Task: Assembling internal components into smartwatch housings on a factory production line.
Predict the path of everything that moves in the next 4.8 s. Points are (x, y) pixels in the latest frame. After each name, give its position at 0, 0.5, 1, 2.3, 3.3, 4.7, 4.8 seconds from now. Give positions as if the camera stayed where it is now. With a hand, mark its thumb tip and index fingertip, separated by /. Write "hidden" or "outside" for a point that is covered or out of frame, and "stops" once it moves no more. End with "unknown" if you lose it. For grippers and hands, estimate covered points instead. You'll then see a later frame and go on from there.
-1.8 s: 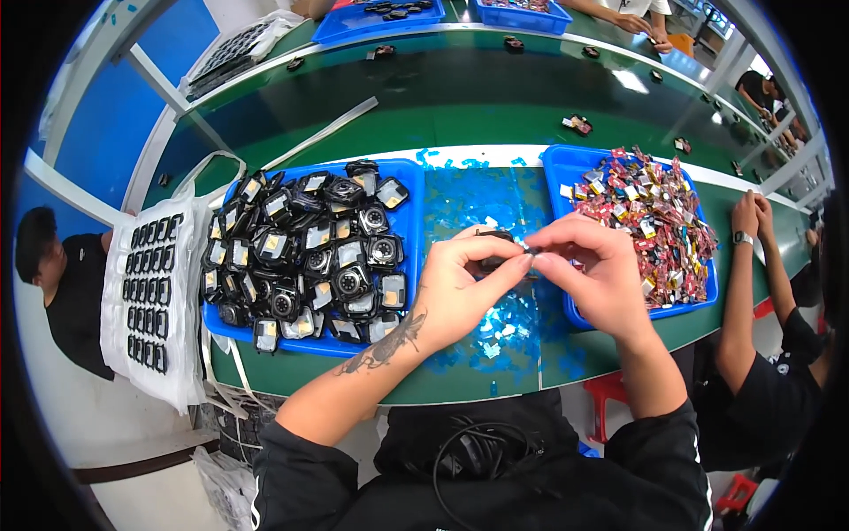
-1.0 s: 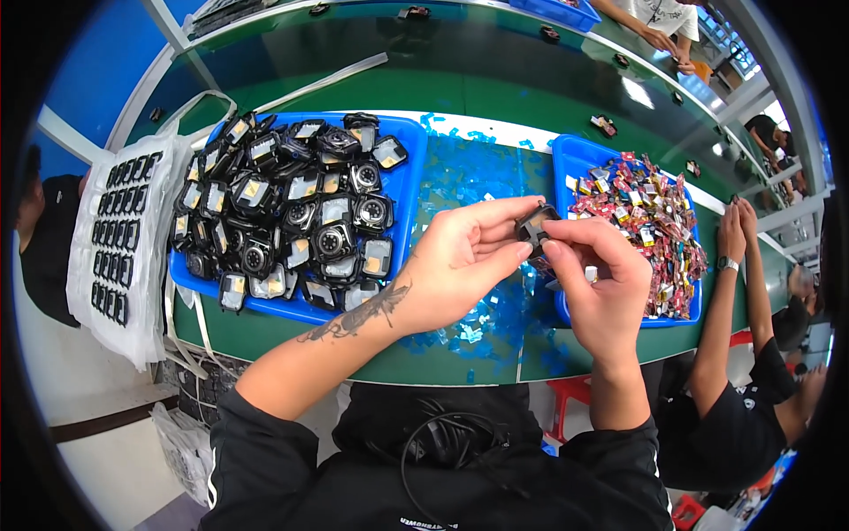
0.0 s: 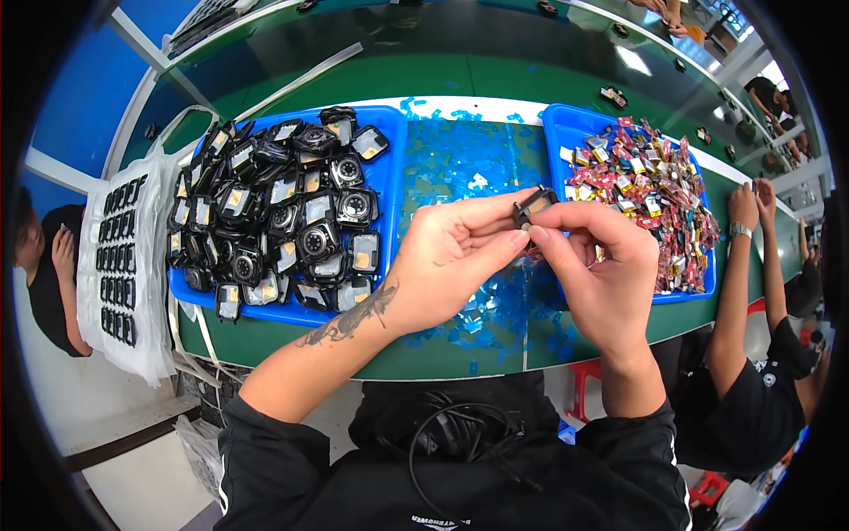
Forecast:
black smartwatch housing: (535, 207) (535, 209) (537, 216) (547, 247) (477, 65) (556, 76) (556, 76)
red circuit board with battery: (533, 250) (532, 252) (533, 258) (546, 267) hidden (547, 68) (547, 68)
black smartwatch housing: (369, 143) (369, 143) (369, 143) (369, 143) (369, 143) (465, 212) (470, 209)
red circuit board with battery: hidden hidden hidden hidden hidden (686, 197) (671, 213)
left hand: (522, 238)/(534, 192) (521, 241)/(534, 195) (515, 231)/(524, 182) (525, 266)/(545, 229) (529, 284)/(571, 262) (492, 215)/(503, 182) (498, 218)/(512, 177)
right hand: (540, 230)/(543, 219) (539, 230)/(543, 220) (550, 232)/(572, 220) (542, 262)/(569, 225) (460, 63)/(467, 53) (674, 189)/(687, 182) (671, 197)/(691, 193)

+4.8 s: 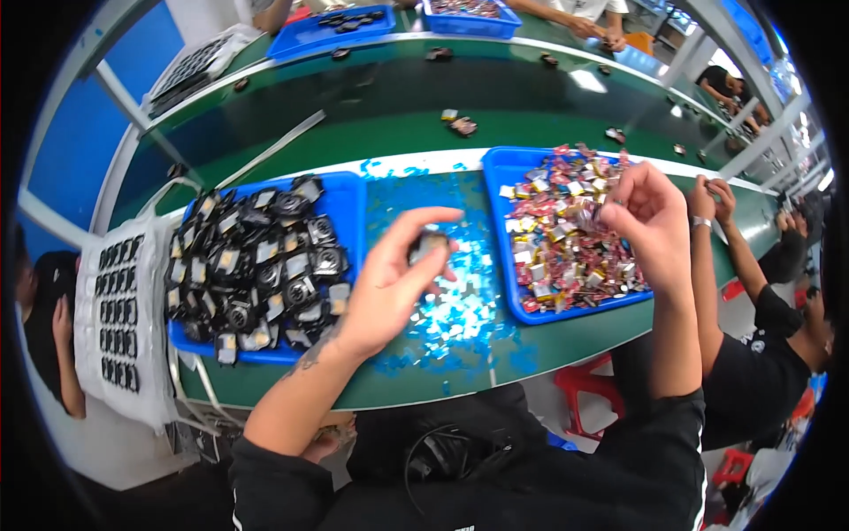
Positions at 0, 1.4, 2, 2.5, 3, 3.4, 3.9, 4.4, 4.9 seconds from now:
black smartwatch housing: (430, 251) (405, 236) (380, 214) (382, 219) (441, 254) (439, 234) (456, 237) (479, 239) (489, 242)
red circuit board with battery: (604, 223) (442, 242) (420, 227) (425, 235) (470, 285) (513, 259) (471, 282) (474, 286) (483, 283)
left hand: (448, 255)/(456, 219) (425, 223)/(441, 217) (403, 210)/(413, 204) (414, 219)/(422, 213) (464, 268)/(474, 264) (438, 242)/(438, 206) (442, 241)/(447, 217) (463, 257)/(470, 225) (471, 272)/(482, 230)
right hand: (601, 209)/(620, 201) (473, 266)/(465, 251) (512, 268)/(510, 253) (450, 288)/(444, 278) (482, 248)/(469, 234) (523, 256)/(526, 236) (478, 278)/(477, 266) (484, 261)/(485, 248) (487, 265)/(489, 256)

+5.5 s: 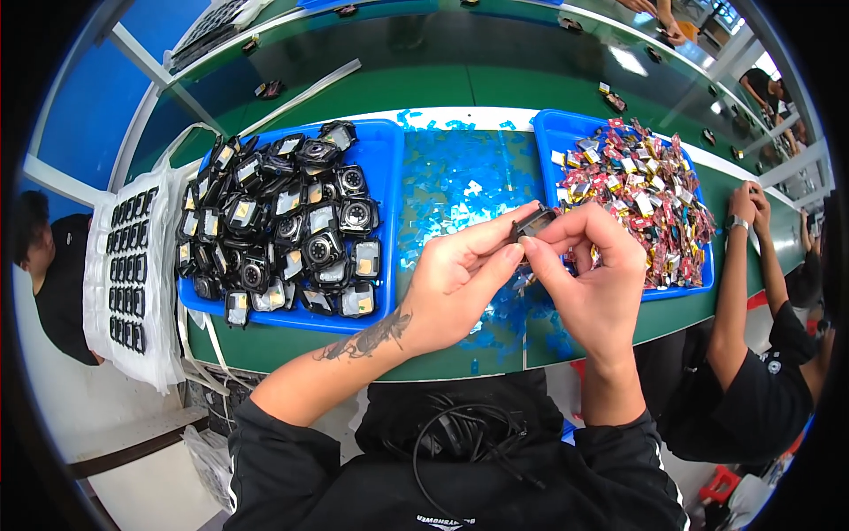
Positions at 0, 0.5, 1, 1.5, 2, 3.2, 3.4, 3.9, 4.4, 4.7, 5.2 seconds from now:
black smartwatch housing: (533, 223) (529, 215) (532, 249) (519, 244) (554, 234) (565, 241) (541, 231) (548, 232) (562, 248) (564, 249) (528, 222)
red circuit board with battery: (527, 272) (539, 253) (531, 275) (524, 276) (587, 268) (561, 282) (528, 280) (540, 280) (559, 288) (560, 285) (524, 267)
left hand: (519, 251)/(529, 207) (494, 236)/(491, 162) (503, 254)/(530, 213) (502, 254)/(522, 204) (526, 265)/(523, 198) (532, 256)/(541, 214) (514, 254)/(524, 208) (520, 261)/(529, 211) (517, 271)/(527, 229) (516, 271)/(527, 229) (500, 226)/(510, 187)
right hand: (533, 238)/(550, 240) (501, 260)/(520, 243) (529, 266)/(542, 262) (524, 259)/(538, 241) (535, 252)/(547, 241) (545, 264)/(552, 252) (531, 255)/(538, 244) (537, 256)/(542, 246) (536, 256)/(576, 246) (532, 264)/(572, 238) (532, 276)/(544, 243)

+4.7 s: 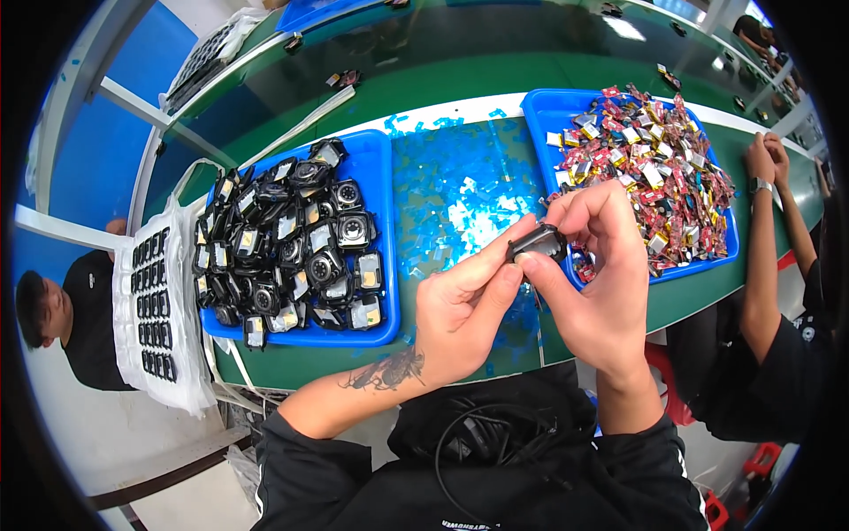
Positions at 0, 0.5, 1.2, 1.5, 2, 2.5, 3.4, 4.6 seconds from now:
black smartwatch housing: (537, 244) (495, 220) (514, 260) (521, 244) (514, 250) (478, 187) (515, 53) (515, 53)
red circuit board with battery: (536, 285) (497, 269) (534, 297) (535, 277) (539, 244) (505, 175) (520, 48) (520, 48)
black smartwatch housing: hidden (308, 174) (308, 174) (308, 174) (308, 174) (308, 174) (340, 171) (467, 209)
left hand: (513, 267)/(521, 221) (489, 222)/(496, 179) (524, 289)/(536, 263) (528, 279)/(540, 244) (522, 262)/(532, 206) (506, 230)/(444, 154) (507, 316)/(496, 327) (510, 238)/(531, 219)
right hand: (529, 258)/(566, 225) (532, 270)/(539, 234) (567, 286)/(572, 269) (553, 268)/(566, 247) (542, 253)/(568, 222) (528, 182)/(523, 119) (350, 168)/(354, 157) (589, 230)/(585, 225)

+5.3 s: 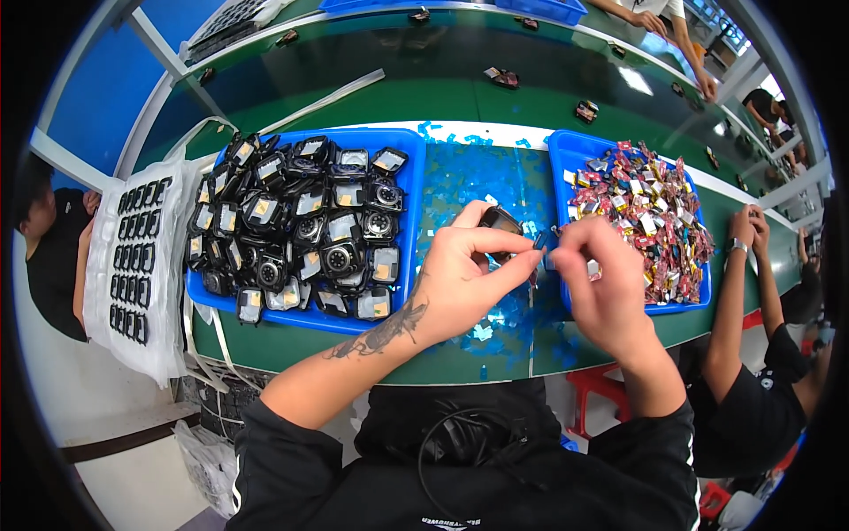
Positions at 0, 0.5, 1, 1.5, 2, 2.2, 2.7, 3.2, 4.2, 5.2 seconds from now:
black smartwatch housing: (500, 224) (506, 232) (518, 243) (517, 228) (540, 245) (542, 226) (545, 226) (551, 231) (555, 232) (550, 251)
red circuit board with battery: (536, 269) (543, 269) (538, 283) (520, 258) (547, 264) (541, 257) (533, 273) (533, 281) (549, 281) (535, 284)
left hand: (533, 264)/(534, 249) (534, 270)/(534, 255) (537, 270)/(548, 263) (511, 232)/(516, 199) (524, 246)/(533, 222) (515, 224)/(526, 204) (524, 239)/(533, 215) (527, 248)/(536, 219) (520, 266)/(553, 236) (535, 288)/(553, 252)
right hand: (550, 253)/(563, 251) (554, 246)/(561, 244) (558, 258)/(552, 240) (533, 253)/(532, 240) (562, 241)/(569, 232) (561, 254)/(569, 242) (542, 254)/(550, 244) (546, 251)/(554, 243) (573, 271)/(573, 254) (556, 282)/(577, 260)

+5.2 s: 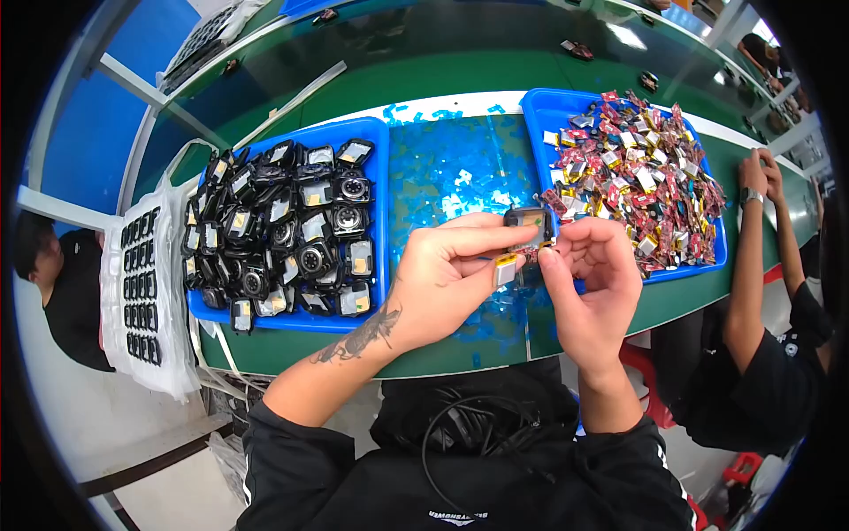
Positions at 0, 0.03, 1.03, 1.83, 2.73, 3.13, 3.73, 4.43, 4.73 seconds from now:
black smartwatch housing: (528, 223) (530, 221) (513, 175) (499, 62) stops
red circuit board with battery: (517, 262) (519, 260) (516, 205) (490, 61) stops
black smartwatch housing: (354, 151) (354, 151) (354, 151) (353, 153) (447, 197) (438, 199) (447, 200) (472, 215) (466, 218)
red circuit board with battery: hidden hidden hidden hidden (629, 134) (682, 122) (687, 129) (519, 246) (522, 240)
left hand: (516, 266)/(532, 224) (516, 265)/(533, 220) (506, 223)/(447, 149) (525, 326)/(532, 336) (451, 183)/(471, 167) (448, 190)/(443, 180) (443, 193)/(452, 172) (519, 254)/(520, 235) (515, 248)/(517, 233)
right hand: (541, 257)/(562, 230) (541, 255)/(564, 230) (523, 187)/(532, 132) (363, 172)/(368, 160) (628, 136)/(627, 126) (684, 119)/(688, 120) (692, 130)/(697, 132) (521, 225)/(534, 217) (525, 233)/(535, 223)

